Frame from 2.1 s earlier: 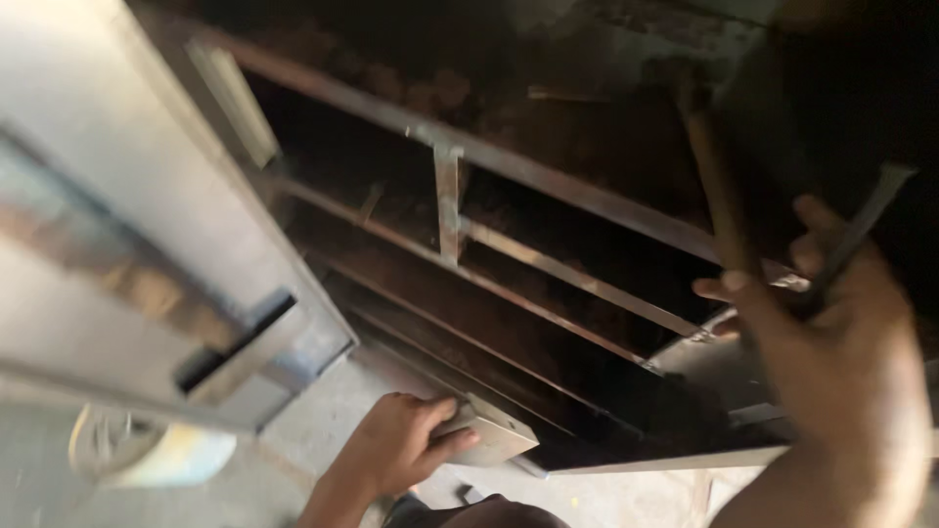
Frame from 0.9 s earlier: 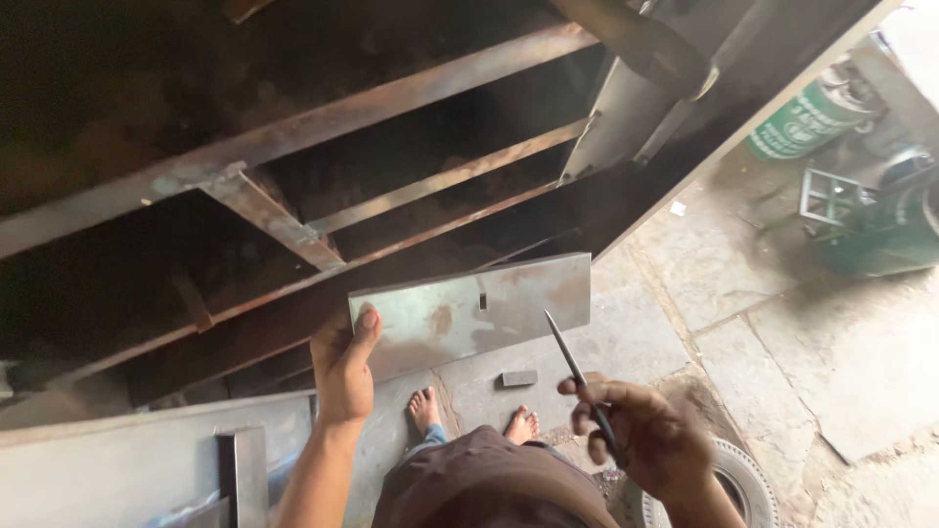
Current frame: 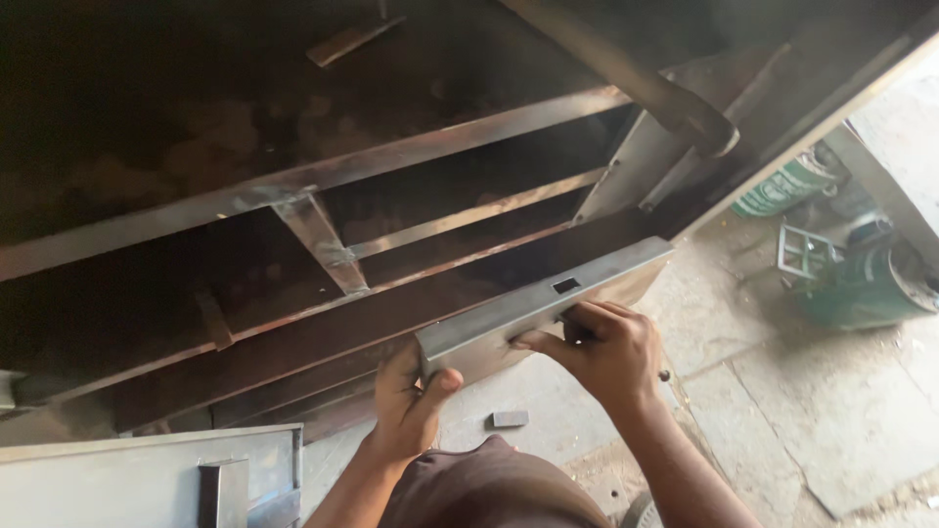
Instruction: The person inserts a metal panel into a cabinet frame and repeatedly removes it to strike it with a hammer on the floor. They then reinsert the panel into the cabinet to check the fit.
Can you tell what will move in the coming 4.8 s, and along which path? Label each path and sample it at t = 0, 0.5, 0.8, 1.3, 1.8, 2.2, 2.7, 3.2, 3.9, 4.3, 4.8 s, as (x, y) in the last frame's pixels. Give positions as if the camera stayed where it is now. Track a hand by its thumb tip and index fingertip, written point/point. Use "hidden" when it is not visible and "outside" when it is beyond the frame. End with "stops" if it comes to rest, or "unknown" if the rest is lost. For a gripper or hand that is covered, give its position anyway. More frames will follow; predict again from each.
slotted rectangular metal panel: (543, 308) (546, 223) (540, 182) (533, 161) (506, 167) (508, 169) (502, 170) (495, 172) (426, 178) (422, 169) (423, 169)
thin steel chisel: (609, 342) (601, 259) (588, 228) (588, 201) (565, 202) (564, 200) (564, 200) (554, 200) (514, 197) (500, 195) (500, 200)
left hand: (460, 372)/(461, 343) (388, 298)/(356, 285) (382, 243)/(306, 206) (377, 223)/(359, 201) (354, 226)/(335, 207) (352, 227)/(332, 207) (348, 227)/(328, 203) (338, 227)/(321, 209) (294, 230)/(280, 228) stops
right hand: (521, 336)/(562, 330) (511, 241)/(558, 243) (495, 196)/(545, 191) (497, 178)/(552, 176) (476, 175)/(528, 180) (477, 179)/(535, 189) (465, 176)/(527, 181) (452, 177)/(509, 171) (424, 160)/(465, 183) (414, 167)/(449, 184) (417, 165)/(448, 188)

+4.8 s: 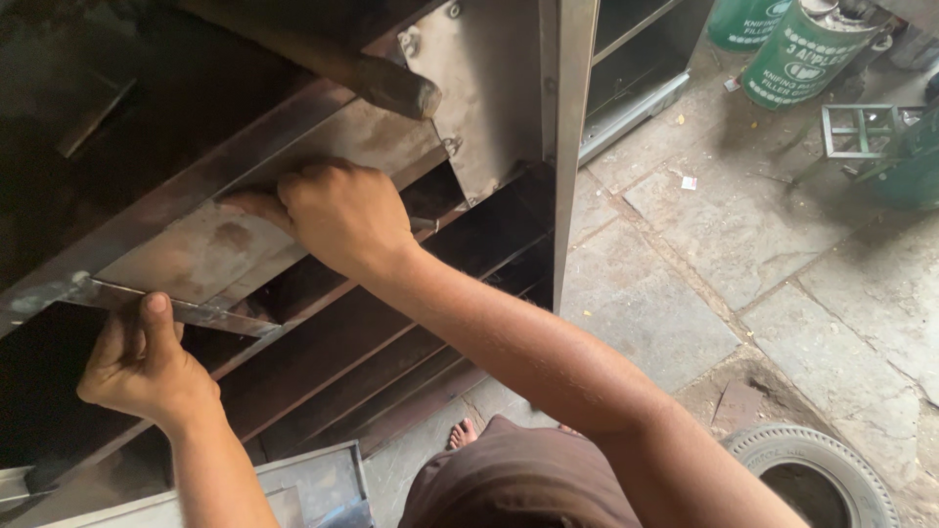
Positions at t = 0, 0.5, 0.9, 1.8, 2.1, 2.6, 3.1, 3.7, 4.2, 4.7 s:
slotted rectangular metal panel: (279, 201) (274, 202) (276, 198) (272, 195) (266, 198) (262, 183) (259, 179) (257, 181) (260, 196) (294, 212)
thin steel chisel: (359, 208) (355, 207) (355, 207) (352, 202) (348, 201) (341, 187) (340, 183) (337, 181) (357, 172) hidden
left hand: (161, 298)/(165, 300) (159, 298)/(173, 311) (160, 298)/(171, 305) (156, 293)/(165, 305) (150, 292)/(158, 302) (145, 286)/(144, 284) (150, 284)/(145, 281) (146, 281)/(147, 289) (152, 283)/(150, 276) (153, 276)/(152, 263)
right hand: (236, 207)/(304, 213) (232, 207)/(300, 213) (234, 207)/(301, 215) (225, 202)/(299, 211) (231, 191)/(288, 190) (213, 191)/(298, 194) (206, 188)/(295, 192) (203, 185)/(289, 188) (238, 181)/(278, 154) unknown

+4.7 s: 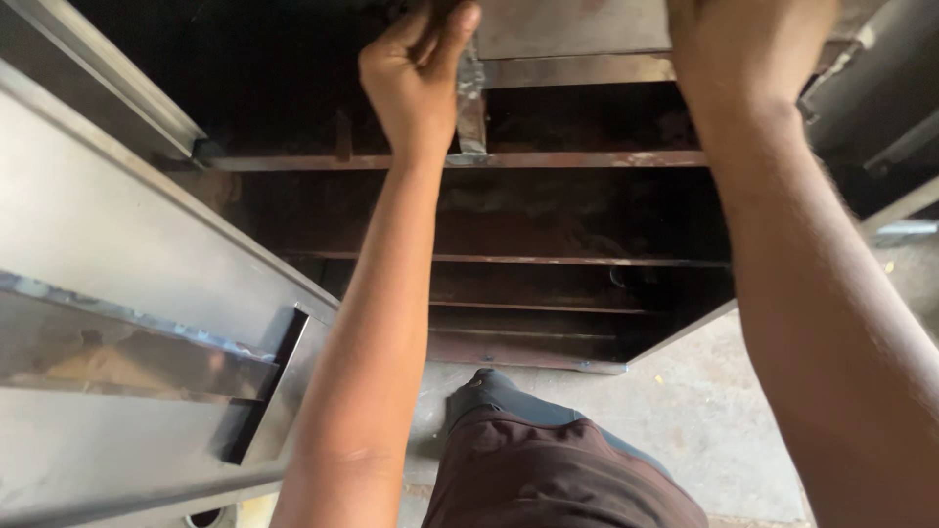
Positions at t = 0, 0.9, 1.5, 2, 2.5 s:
slotted rectangular metal panel: (646, 18) outside (689, 13) stops
left hand: outside (489, 25)/(485, 9) (500, 84)/(481, 58) stops

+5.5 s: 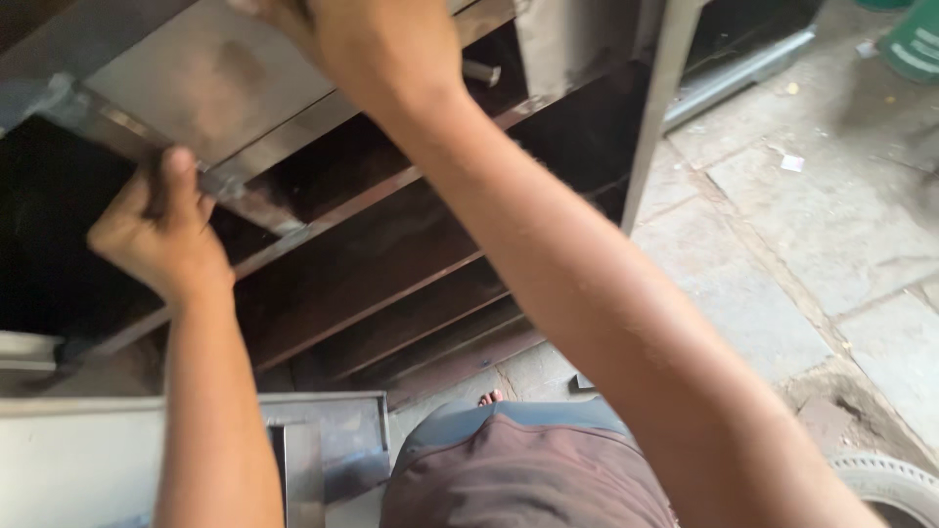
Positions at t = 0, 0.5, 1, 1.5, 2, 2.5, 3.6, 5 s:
slotted rectangular metal panel: (291, 51) (331, 64) (361, 98) (350, 81) (340, 84) (344, 74) (373, 73) (333, 62)
thin steel chisel: hidden (442, 48) (440, 41) (421, 27) (400, 10) outside hidden (463, 26)
left hand: (183, 142)/(189, 152) (190, 161)/(199, 171) (247, 179)/(241, 182) (266, 212)/(290, 215) (261, 175)/(276, 223) (266, 159)/(261, 202) (285, 153)/(345, 179) (244, 104)/(272, 135)

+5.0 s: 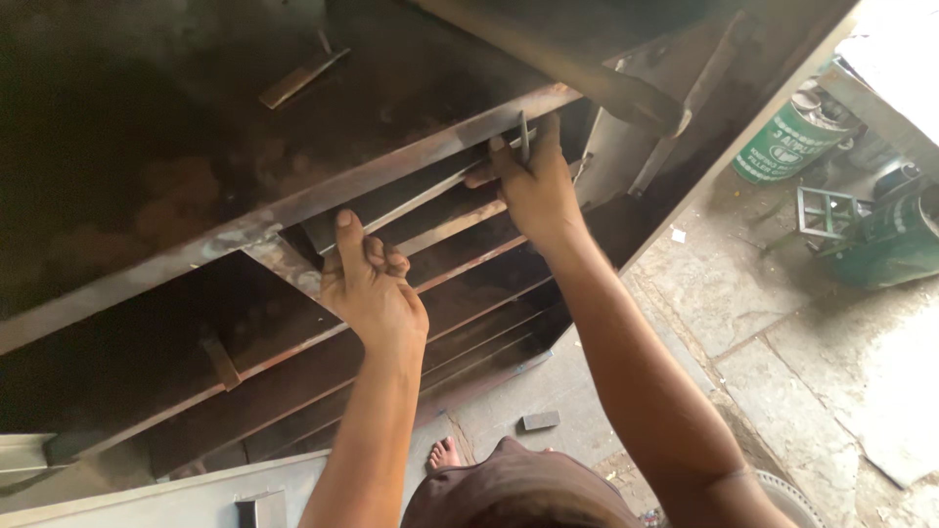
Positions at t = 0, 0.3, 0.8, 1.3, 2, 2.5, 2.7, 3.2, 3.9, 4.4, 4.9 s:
slotted rectangular metal panel: (425, 188) (426, 179) (405, 194) (465, 294) (468, 352) (487, 305) (489, 263) (484, 191) (476, 184) (475, 186) (466, 185)
thin steel chisel: (525, 169) (520, 228) (502, 192) (548, 312) (568, 353) (573, 313) (576, 272) (579, 214) (560, 199) (554, 196) (546, 194)
left hand: (344, 216)/(362, 241) (341, 218)/(359, 244) (380, 222)/(396, 257) (414, 409)/(409, 387) (386, 399)/(381, 380) (436, 382)/(406, 400) (409, 361)/(360, 324) (354, 257)/(332, 244) (338, 253)/(325, 238) (329, 250)/(312, 231) (321, 249)/(310, 236)
right hand: (501, 139)/(518, 121) (482, 170)/(483, 175) (480, 134)/(484, 138) (522, 273)/(520, 293) (549, 370)/(531, 351) (472, 345)/(513, 312) (473, 284)/(519, 257) (466, 216)/(517, 189) (453, 194)/(501, 180) (436, 193)/(493, 176) (422, 198)/(485, 180)

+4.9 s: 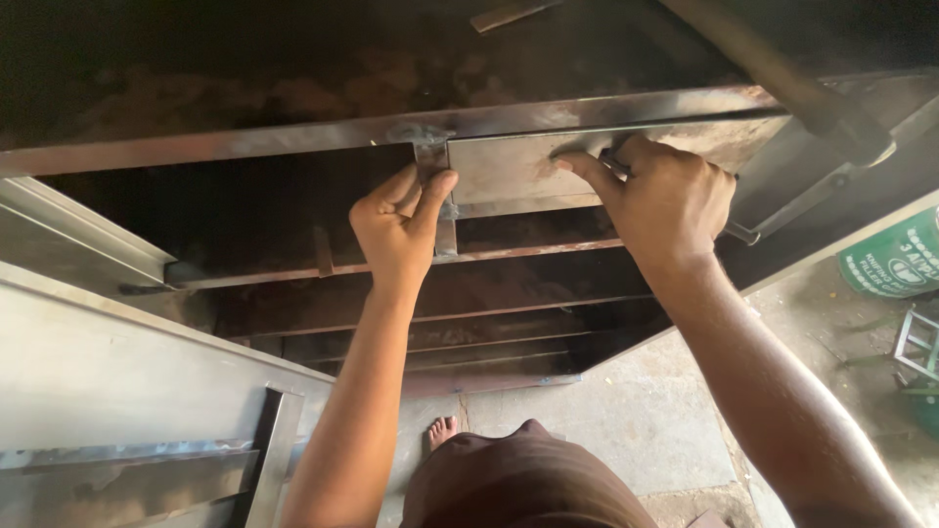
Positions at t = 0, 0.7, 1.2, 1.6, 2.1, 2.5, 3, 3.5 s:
slotted rectangular metal panel: (605, 164) (619, 160) (550, 167) (516, 149) (524, 145) (521, 135) (530, 129) (520, 117)
thin steel chisel: (679, 198) (687, 201) (633, 205) (568, 187) (567, 180) (563, 165) (569, 151) (570, 132)
left hand: (451, 178)/(444, 164) (466, 185)/(449, 168) (428, 185)/(415, 175) (403, 183)/(387, 160) (416, 177)/(392, 150) (412, 174)/(386, 160) (429, 171)/(400, 155) (431, 170)/(406, 152)
right hand: (558, 163)/(620, 167) (579, 166)/(631, 173) (545, 167)/(590, 171) (493, 160)/(533, 173) (497, 152)/(532, 169) (502, 133)/(526, 149) (495, 126)/(534, 131) (488, 116)/(542, 109)

